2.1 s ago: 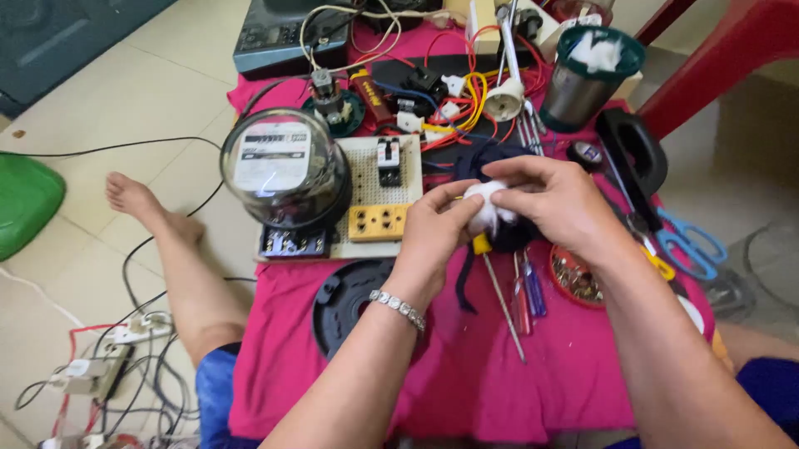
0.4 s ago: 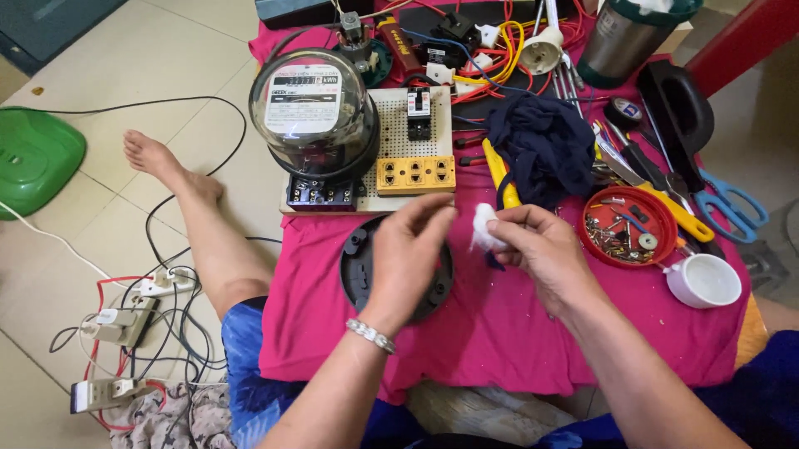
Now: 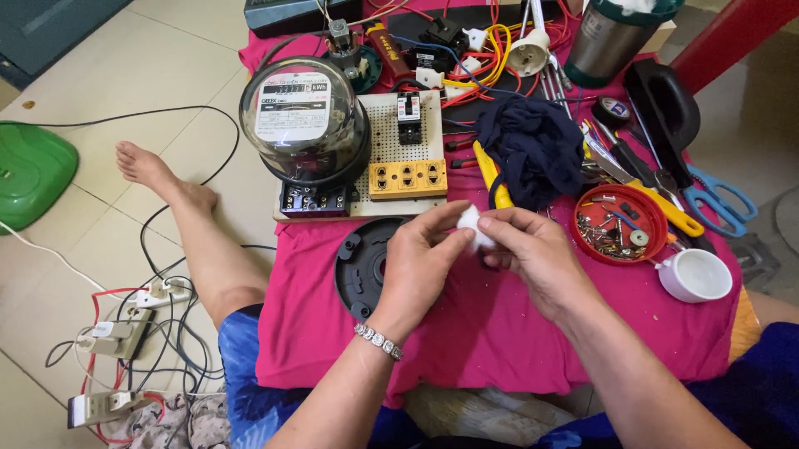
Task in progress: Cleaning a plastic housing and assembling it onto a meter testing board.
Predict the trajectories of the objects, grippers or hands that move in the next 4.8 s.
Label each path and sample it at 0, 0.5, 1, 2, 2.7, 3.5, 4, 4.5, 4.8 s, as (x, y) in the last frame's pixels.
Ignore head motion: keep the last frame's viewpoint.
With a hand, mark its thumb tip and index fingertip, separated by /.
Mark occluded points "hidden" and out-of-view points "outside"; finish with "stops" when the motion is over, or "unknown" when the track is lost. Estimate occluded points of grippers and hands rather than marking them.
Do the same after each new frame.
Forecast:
white cotton wad: (473, 229) (473, 230) (433, 262) (536, 156) (434, 129) (429, 169) (437, 169) (432, 149) (487, 146)
round black plastic base: (385, 269) (385, 269) (393, 268) (555, 118) (551, 111) stops
electric meter testing board: (356, 152) (356, 152) (356, 152) (356, 152) (344, 149) (354, 168) (365, 179) (365, 171) (366, 167)
left hand: (469, 237)/(467, 204) (428, 225)/(414, 197) (360, 250)/(349, 235) (283, 207)/(284, 211) (274, 160)/(274, 186) (255, 172)/(285, 198) (266, 167)/(282, 189) (268, 175)/(277, 190) (272, 184)/(258, 174)
right hand: (479, 224)/(480, 218) (475, 222)/(476, 212) (433, 260)/(432, 247) (551, 159)/(559, 147) (432, 124)/(445, 115) (423, 157)/(434, 151) (432, 163)/(447, 157) (436, 141)/(446, 136) (495, 138)/(504, 129)

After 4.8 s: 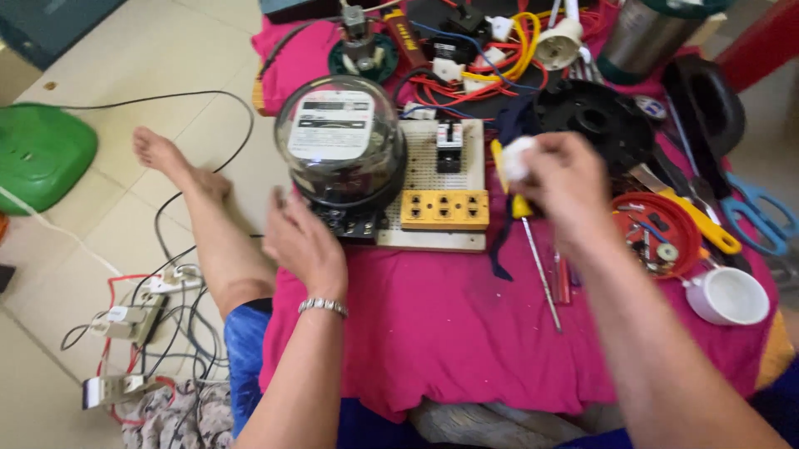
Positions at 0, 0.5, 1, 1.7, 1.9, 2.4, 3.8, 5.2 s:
white cotton wad: (517, 158) (671, 175) (762, 167) (584, 340) (570, 287) (698, 250) (738, 262) (733, 259)
black plastic handle housing: (704, 110) (704, 110) (752, 114) (471, 279) (459, 269) (493, 273) (487, 265) (489, 263)
left hand: (293, 198)/(278, 186) (508, 245)/(511, 198) (518, 271)/(531, 248) (406, 257)/(435, 267) (400, 266)/(421, 271) (451, 295)/(451, 274) (441, 291)/(448, 274) (441, 289)/(448, 273)
right hand: (527, 152)/(535, 140) (687, 170)/(688, 168) (787, 170)/(787, 155) (591, 335)/(559, 323) (587, 291)/(565, 271) (722, 252)/(722, 232) (741, 260)/(746, 244) (743, 251)/(750, 246)

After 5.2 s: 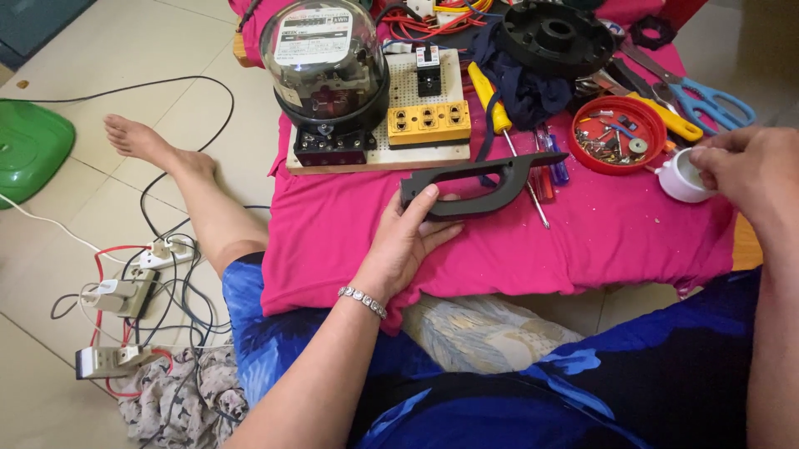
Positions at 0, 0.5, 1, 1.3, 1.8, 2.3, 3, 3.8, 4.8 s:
white cotton wad: (694, 165) (698, 167) (690, 129) (531, 151) (521, 163) (524, 152) (517, 163) (508, 176) (521, 154)
black plastic handle housing: (473, 187) (473, 188) (473, 189) (475, 193) (469, 192) (468, 191) (436, 193) (480, 189) (483, 195)
left hand: (428, 192)/(435, 187) (428, 193)/(435, 191) (430, 193)/(435, 189) (437, 196)/(441, 189) (435, 188)/(431, 188) (434, 187)/(428, 188) (444, 191)/(433, 183) (471, 231)/(450, 181) (462, 233)/(457, 187)
right hand: (701, 155)/(708, 150) (708, 163)/(709, 152) (692, 131)/(700, 121) (542, 157)/(542, 147) (528, 174)/(529, 163) (528, 161)/(531, 153) (442, 174)/(444, 168) (513, 174)/(516, 169) (533, 149)/(538, 150)

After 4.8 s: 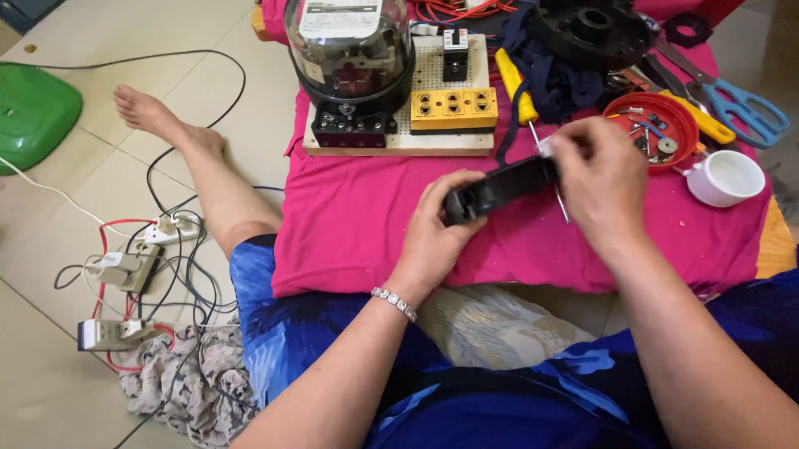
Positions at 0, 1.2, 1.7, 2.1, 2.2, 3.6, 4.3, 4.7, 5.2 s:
white cotton wad: (546, 147) (481, 172) (521, 122) (536, 112) (553, 101) hidden hidden hidden hidden
black plastic handle housing: (504, 187) (475, 196) (482, 144) (520, 137) (538, 137) (544, 134) (567, 157) (573, 138) (596, 129)
left hand: (480, 225)/(478, 177) (492, 223)/(467, 166) (512, 161)/(477, 114) (553, 165)/(527, 111) (574, 162)/(551, 110) (570, 162)/(569, 110) (601, 184)/(588, 122) (597, 161)/(603, 100) (631, 156)/(614, 100)
right hand: (559, 142)/(563, 143) (486, 178)/(482, 165) (529, 126)/(535, 116) (557, 109)/(553, 93) (572, 90)/(567, 72) (578, 115)/(583, 108) (594, 92)/(589, 87) (615, 106)/(604, 96) (633, 68)/(627, 68)

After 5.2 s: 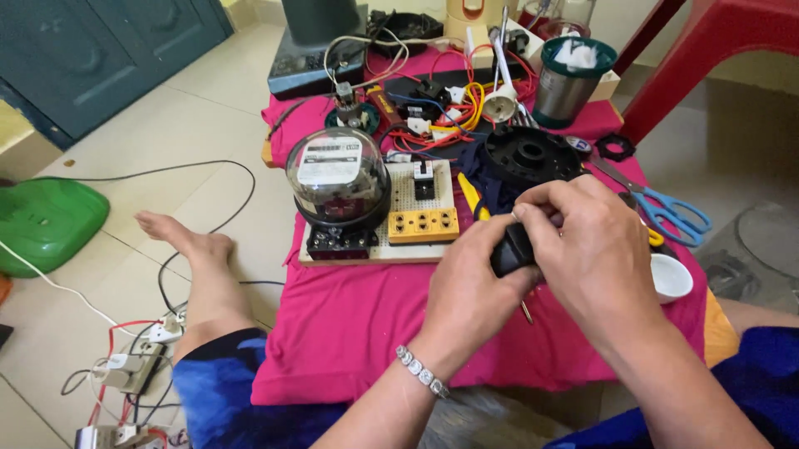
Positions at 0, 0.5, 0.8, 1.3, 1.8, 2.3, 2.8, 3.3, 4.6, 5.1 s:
white cotton wad: hidden (518, 210) (523, 185) (510, 178) (515, 185) (517, 173) (475, 180) (468, 181) (487, 213) (506, 197)
black plastic handle housing: (512, 251) (505, 233) (511, 215) (497, 198) (511, 208) (514, 207) (475, 225) (460, 216) (436, 208) (428, 202)
left hand: (537, 274)/(524, 229) (530, 252)/(519, 209) (535, 233)/(521, 195) (522, 209)/(510, 180) (536, 225)/(522, 192) (531, 229)/(522, 194) (435, 167)/(454, 176) (415, 164)/(442, 177) (377, 162)/(397, 170) (360, 156)/(382, 158)
right hand: (530, 211)/(528, 208) (534, 217)/(515, 207) (539, 195)/(528, 183) (528, 188)/(521, 184) (532, 189)/(527, 185) (530, 174)/(526, 174) (481, 190)/(476, 176) (471, 189)/(466, 180) (488, 216)/(487, 210) (503, 224)/(502, 218)

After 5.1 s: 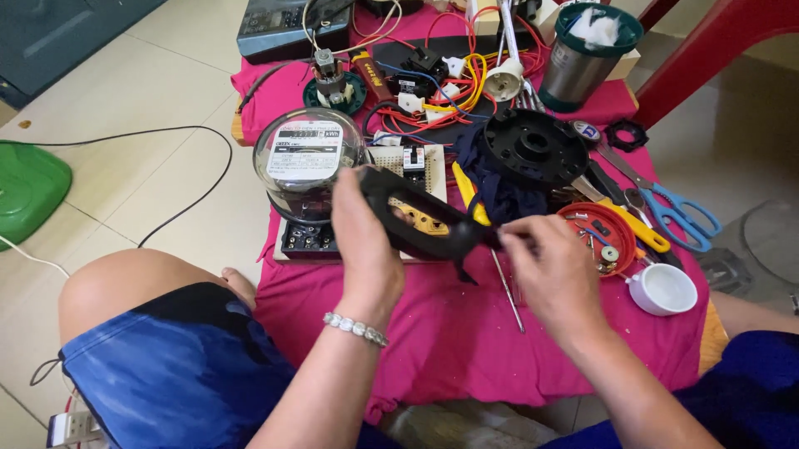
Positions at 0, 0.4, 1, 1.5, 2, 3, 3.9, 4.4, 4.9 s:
white cotton wad: (511, 213) (528, 199) (532, 174) hidden hidden (568, 159) (505, 182) (476, 205) (495, 197)
black plastic handle housing: (422, 217) (449, 210) (493, 222) (485, 222) (481, 202) (511, 207) (493, 206) (480, 211) (495, 199)
left hand: (343, 166)/(369, 165) (363, 185)/(385, 198) (477, 242)/(469, 244) (476, 243)/(461, 217) (477, 244)/(459, 204) (462, 264)/(477, 203) (483, 255)/(472, 189) (484, 252)/(456, 174) (480, 253)/(466, 170)
right hand: (506, 241)/(505, 234) (537, 190)/(539, 188) (532, 183)/(532, 172) (502, 196)/(500, 186) (493, 204)/(491, 196) (578, 160)/(580, 157) (511, 187)/(514, 183) (488, 202)/(487, 198) (505, 197)/(505, 192)

